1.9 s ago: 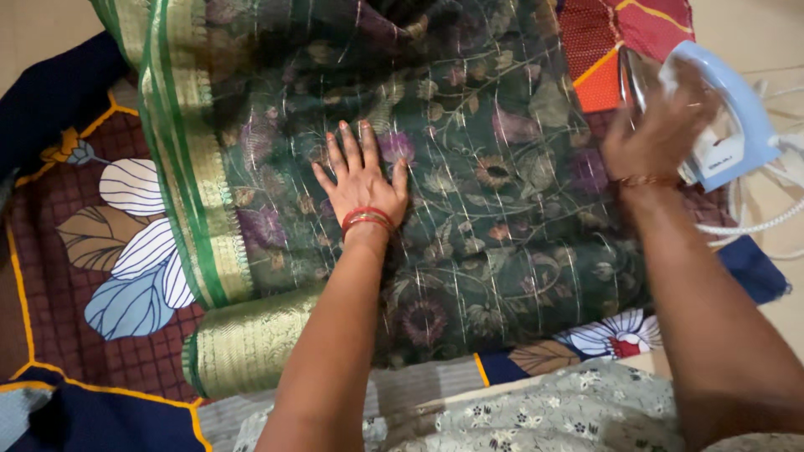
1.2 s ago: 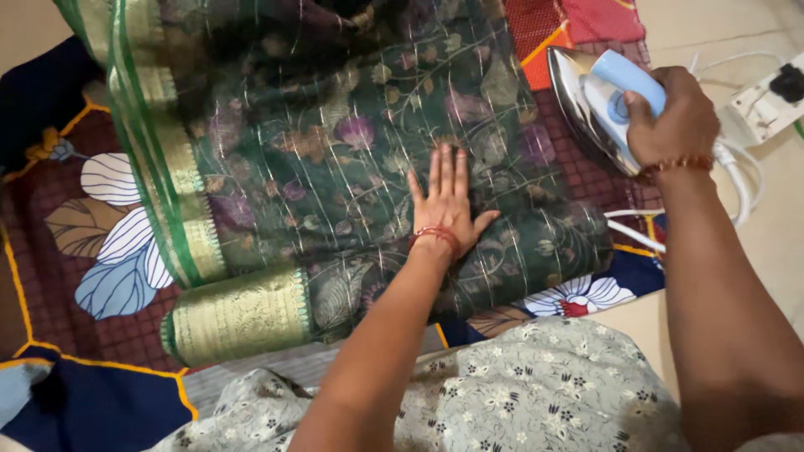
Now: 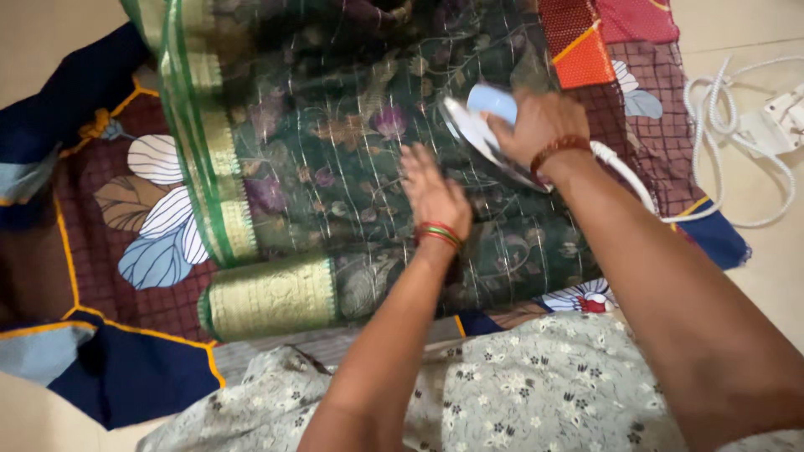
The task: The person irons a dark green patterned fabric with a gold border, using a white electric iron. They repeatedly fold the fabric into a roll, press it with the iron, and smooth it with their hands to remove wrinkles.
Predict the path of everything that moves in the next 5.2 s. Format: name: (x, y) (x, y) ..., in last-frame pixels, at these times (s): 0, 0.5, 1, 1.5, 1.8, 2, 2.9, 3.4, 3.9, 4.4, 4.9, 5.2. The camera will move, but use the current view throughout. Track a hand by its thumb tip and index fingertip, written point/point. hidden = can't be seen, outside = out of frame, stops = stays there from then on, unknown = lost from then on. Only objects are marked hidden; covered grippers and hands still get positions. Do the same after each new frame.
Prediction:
blue and white electric iron: (505, 136) (464, 164) (427, 105) (386, 212) (355, 180) (338, 147) (248, 161) (267, 227) (375, 163) (443, 154) (486, 137) (489, 106)
left hand: (455, 183)/(417, 144) (405, 185)/(358, 146) (406, 191)/(361, 152) (304, 209)/(272, 168) (294, 196)/(258, 172) (296, 198)/(258, 174) (247, 205)/(206, 196) (150, 208)/(116, 197) (337, 174)/(309, 148) (348, 178)/(318, 150) (409, 158)/(384, 123) (460, 154)/(428, 119)
right hand: (490, 121)/(519, 108) (449, 165)/(483, 143) (401, 76)/(435, 71) (363, 208)/(396, 188) (335, 181)/(370, 158) (313, 138)/(351, 117) (219, 158)/(251, 133) (248, 243)/(273, 209) (352, 150)/(388, 135) (427, 138)/(462, 123) (467, 112)/(506, 107) (471, 73)/(509, 71)

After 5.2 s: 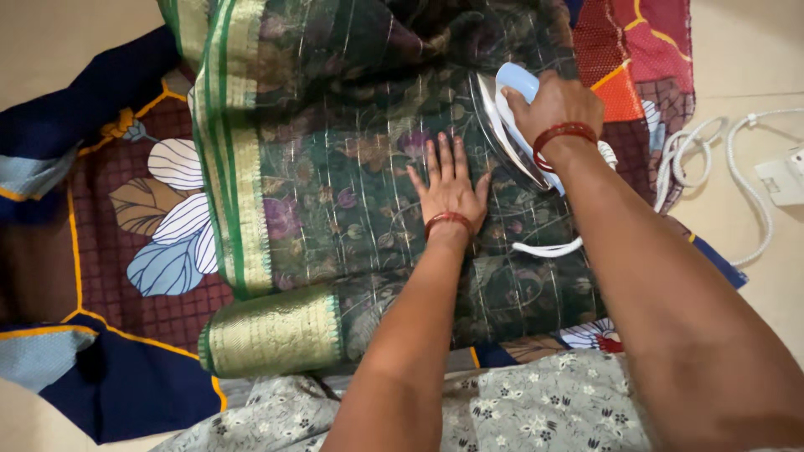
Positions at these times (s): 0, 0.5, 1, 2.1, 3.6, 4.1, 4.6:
blue and white electric iron: (524, 128) (578, 146) (623, 140) (658, 133) (677, 150) stops
dark green floral fabric with gold border: (402, 182) (402, 182) (402, 182) (402, 182) (402, 182) (425, 206) (424, 190)
left hand: (487, 174)/(454, 136) (488, 171)/(454, 133) (488, 169)/(454, 130) (486, 170)/(453, 131) (421, 280)/(416, 266) (389, 315)/(395, 255) (364, 240)/(357, 212)
right hand: (506, 92)/(545, 92) (555, 109)/(595, 113) (600, 104)/(637, 116) (643, 102)/(684, 98) (486, 205)/(494, 160) (500, 324)/(465, 251) (509, 227)/(509, 192)

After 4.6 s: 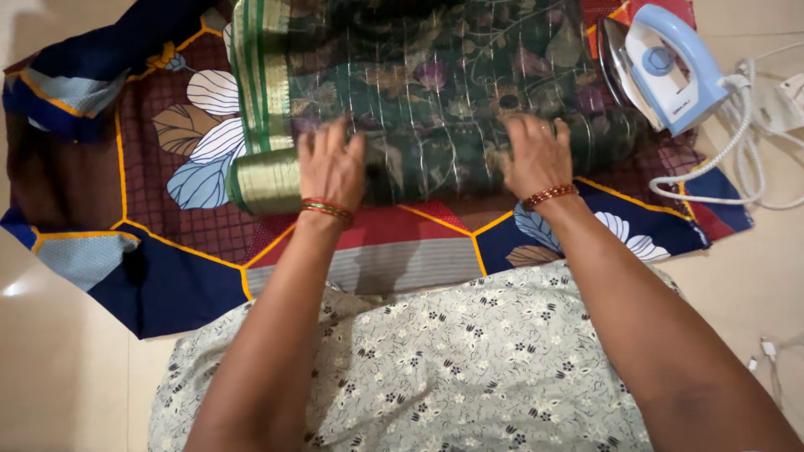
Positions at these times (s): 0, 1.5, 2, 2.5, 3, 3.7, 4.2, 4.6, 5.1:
dark green floral fabric with gold border: (421, 113) (427, 137) (434, 132) (433, 112) (425, 112) (412, 109) (412, 109) (412, 109) (399, 109)
left hand: (365, 165)/(359, 137) (347, 197)/(353, 177) (403, 175)/(399, 154) (309, 129)/(252, 107) (261, 126)/(249, 123) (317, 113)/(304, 95) (391, 105)/(353, 69) (400, 103)/(365, 68) (399, 106)/(364, 73)
right hand: (502, 157)/(502, 122) (536, 185)/(542, 158) (434, 186)/(429, 157) (426, 152)/(430, 105) (424, 151)/(431, 105) (420, 154)/(426, 109) (417, 159)/(426, 109) (422, 135)/(429, 99) outside

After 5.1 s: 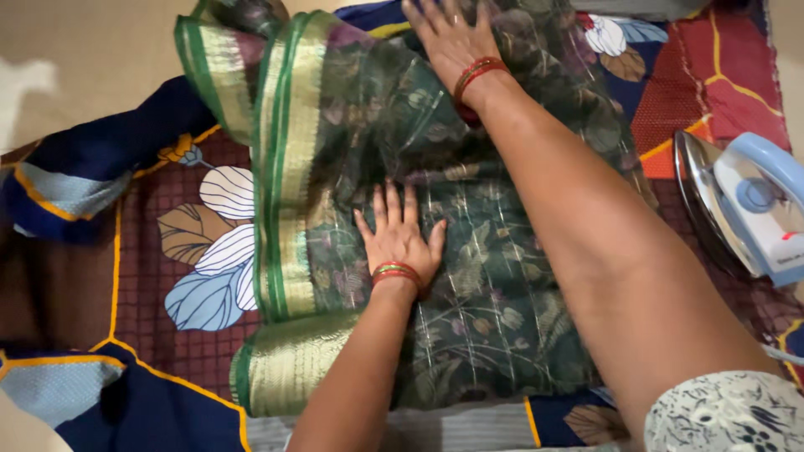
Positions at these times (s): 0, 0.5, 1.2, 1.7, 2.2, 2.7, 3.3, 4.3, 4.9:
dark green floral fabric with gold border: (440, 220) (441, 238) (433, 255) (434, 263) (418, 278) (446, 259) (475, 240) stops
left hand: (442, 223)/(404, 183) (437, 231)/(403, 197) (436, 243)/(406, 209) (439, 239)/(408, 200) (441, 239)/(405, 196) (437, 226)/(396, 180) (440, 223)/(400, 175) (447, 222)/(398, 172) (446, 220)/(401, 167)
right hand: (444, 43)/(416, 1) (477, 193)/(477, 172) (424, 216)/(437, 192) (378, 235)/(387, 201) (372, 337)/(359, 324) unknown

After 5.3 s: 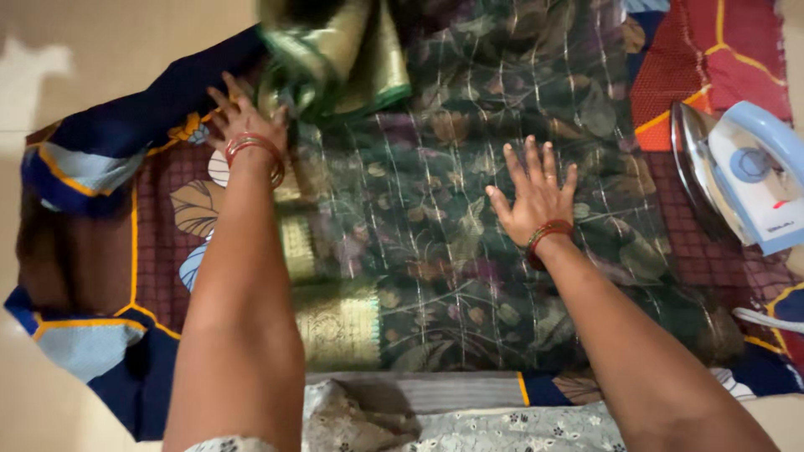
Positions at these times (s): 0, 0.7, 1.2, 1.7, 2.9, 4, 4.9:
blue and white electric iron: (744, 176) (744, 176) (744, 176) (744, 176) (744, 176) (744, 176) (655, 245)
dark green floral fabric with gold border: (471, 195) (457, 206) (457, 206) (439, 208) (448, 223) stops
left hand: (289, 107)/(223, 70) (380, 210)/(323, 183) (476, 175)/(450, 131) (476, 179)/(449, 132) (479, 175)/(447, 128) (530, 235)/(497, 183) (516, 229)/(490, 185)
right hand: (489, 190)/(509, 144) (491, 181)/(516, 137) (494, 176)/(513, 138) (594, 72)/(642, 57) (565, 196)/(596, 149) (579, 183)/(611, 142) (650, 233)/(705, 213)

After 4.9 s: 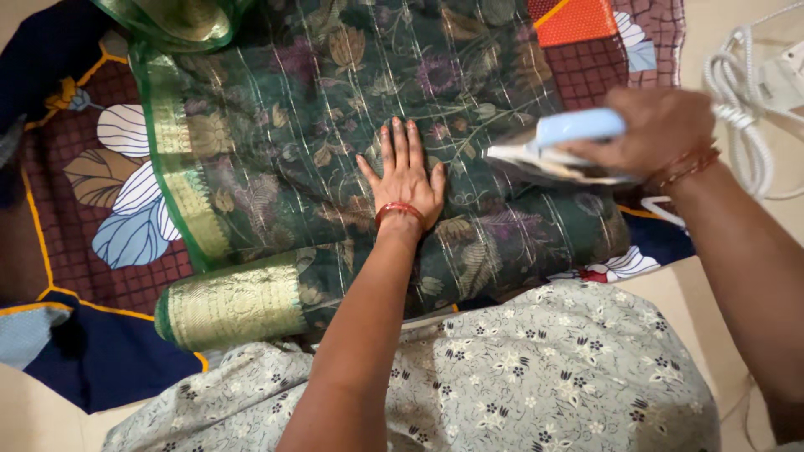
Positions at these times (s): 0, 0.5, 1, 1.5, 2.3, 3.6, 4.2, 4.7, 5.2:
blue and white electric iron: (572, 153) (535, 82) (498, 40) (460, 140) (442, 200) (331, 130) (278, 125) (223, 184) (189, 121)
left hand: (442, 163)/(409, 120) (463, 177)/(407, 121) (465, 178)/(409, 124) (406, 174)/(374, 129) (381, 237)/(331, 188) (336, 236)/(264, 165) (325, 243)/(245, 175) (260, 232)/(213, 200) (260, 241)/(200, 208)
right hand: (570, 144)/(620, 114) (522, 53)/(555, 41) (478, 1)/outside (431, 112)/(462, 102) (415, 181)/(442, 163) (318, 114)/(350, 88) (261, 97)/(297, 84) (222, 165)/(256, 141) (170, 97)/(205, 81)

